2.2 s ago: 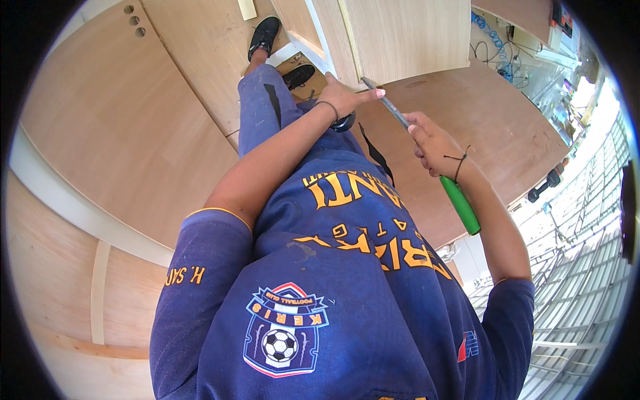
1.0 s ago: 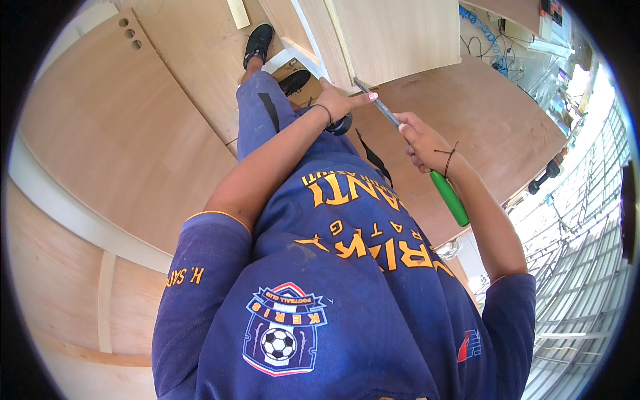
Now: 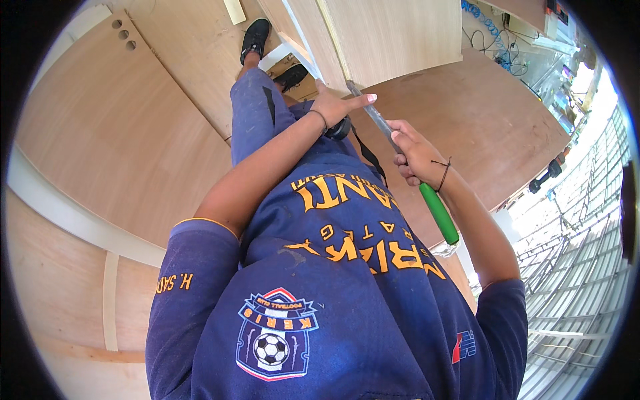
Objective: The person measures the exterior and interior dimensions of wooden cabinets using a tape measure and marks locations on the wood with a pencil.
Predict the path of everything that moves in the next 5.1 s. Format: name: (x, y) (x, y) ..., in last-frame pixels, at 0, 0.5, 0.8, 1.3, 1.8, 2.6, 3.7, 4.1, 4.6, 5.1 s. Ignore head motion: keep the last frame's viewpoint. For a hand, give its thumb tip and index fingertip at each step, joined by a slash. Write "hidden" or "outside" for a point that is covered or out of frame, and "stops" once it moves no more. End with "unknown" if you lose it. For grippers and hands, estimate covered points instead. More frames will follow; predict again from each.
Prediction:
metal file with green handle: (405, 156) (398, 160) (408, 154) (401, 156) (401, 162) (407, 164) (368, 176) (384, 169) (380, 173) (378, 173)
black tape measure with yellow blade: (339, 129) (342, 126) (336, 127) (337, 125) hidden hidden (324, 131) (336, 129) stops
left hand: (374, 103)/(321, 80) (370, 101)/(349, 88) (371, 101)/(335, 79) (372, 104)/(340, 84) (315, 93)/(311, 72) (324, 107)/(307, 105) (364, 109)/(319, 92) (368, 102)/(323, 89) (381, 107)/(326, 88) (384, 108)/(326, 92)
right hand: (398, 136)/(386, 132) (388, 137)/(379, 132) (397, 133)/(386, 129) (391, 138)/(382, 135) (402, 152)/(390, 140) (414, 155)/(400, 143) (372, 152)/(369, 129) (380, 149)/(374, 124) (379, 153)/(376, 128) unknown

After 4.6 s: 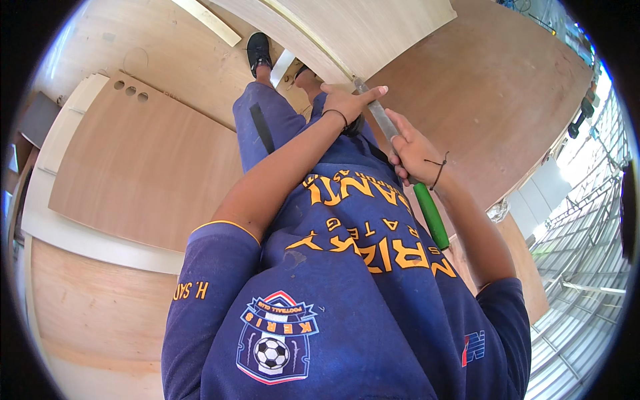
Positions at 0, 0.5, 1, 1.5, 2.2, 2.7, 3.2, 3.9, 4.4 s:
metal file with green handle: (404, 160) (399, 160) (394, 160) (406, 162) (433, 170) (468, 199) (525, 234) (528, 228) hidden
small pale wood block: hidden hidden hidden hidden hidden (528, 181) (528, 181) (528, 181) (560, 165)
black tape measure with yellow blade: (353, 126) (354, 126) (357, 126) (352, 123) hidden hidden hidden (404, 106) (463, 46)
left hand: (390, 94)/(335, 87) (392, 95)/(337, 91) (385, 95)/(342, 91) (371, 89)/(336, 89) (345, 91)/(347, 82) (340, 82)/(333, 69) (342, 78)/(324, 75) (431, 82)/(418, 82) (481, 30)/(466, 31)

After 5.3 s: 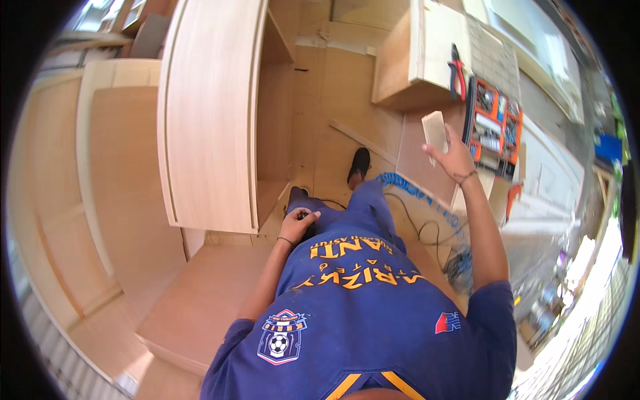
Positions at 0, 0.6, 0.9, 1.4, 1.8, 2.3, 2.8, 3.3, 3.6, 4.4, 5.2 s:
small pale wood block: (435, 134) (431, 63) (434, 60) (434, 60) (434, 60) hidden hidden hidden hidden hidden hidden
black tape measure with yellow blade: (306, 222) (319, 223) (306, 221) (314, 191) (316, 102) (302, 92) (305, 93) (325, 84) (316, 86) (349, 67) (331, 84)
left hand: (317, 216)/(310, 217) (321, 209)/(322, 215) (312, 212)/(303, 209) (322, 187)/(321, 193) (308, 93)/(310, 95) (298, 81)/(298, 84) (271, 102)/(269, 103) (246, 128)/(237, 124) (281, 120)/(277, 118) (236, 162)/(231, 156) (250, 152)/(246, 151)
right hand: (427, 148)/(446, 127) (427, 71)/(444, 56) (385, 162)/(391, 160) (340, 145)/(346, 150) (309, 90)/(308, 94) (299, 87)/(298, 90) (300, 97)/(300, 96) (320, 88)/(324, 87) (309, 90)/(313, 88) (346, 59)/(349, 57) (315, 78)/(321, 79)

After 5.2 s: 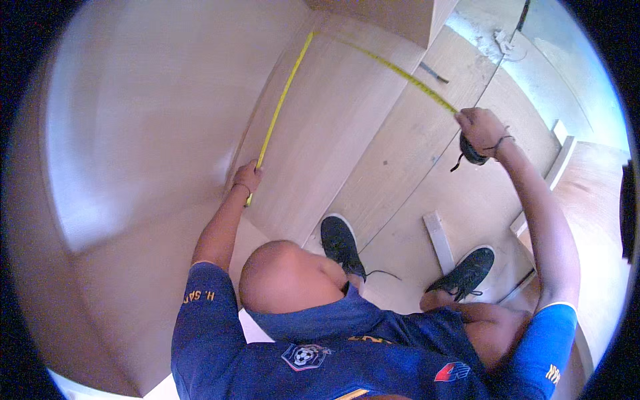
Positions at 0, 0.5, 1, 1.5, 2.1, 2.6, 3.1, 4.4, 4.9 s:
black tape measure with yellow blade: (474, 146) (478, 138) (507, 170) (512, 217) (484, 194) (451, 167) (432, 143) (446, 118) (470, 58)
left hand: (259, 169)/(255, 162) (335, 103)/(333, 75) (365, 85)/(363, 83) (348, 69)/(344, 53) (226, 183)/(219, 173) (226, 181)/(222, 176) (221, 195)/(219, 193) stops
right hand: (457, 115)/(464, 123) (459, 120)/(466, 128) (494, 151)/(500, 155) (508, 199)/(511, 202) (472, 162)/(474, 166) (444, 129)/(446, 139) (425, 106)/(427, 117) (433, 89)/(440, 95) (458, 33)/(466, 40)

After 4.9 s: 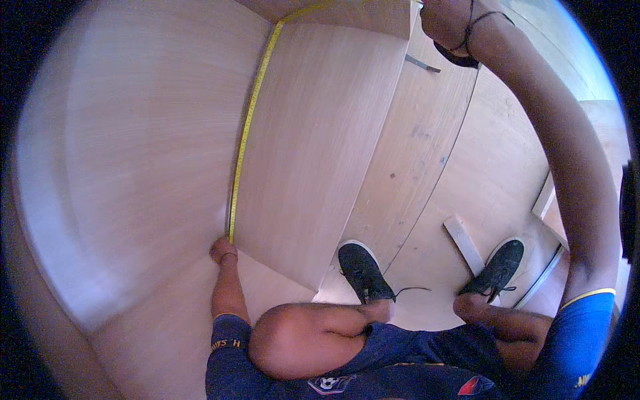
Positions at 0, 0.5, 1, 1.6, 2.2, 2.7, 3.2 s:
black tape measure with yellow blade: (456, 48) (421, 25) (441, 51) (441, 36) (418, 49) (422, 58) (396, 122)
right hand: (447, 27)/(456, 32) (424, 11)/(429, 11) (438, 36)/(440, 31) (420, 9)/(429, 9) (403, 25)/(409, 24) (413, 39)/(416, 39) (394, 109)/(393, 106)

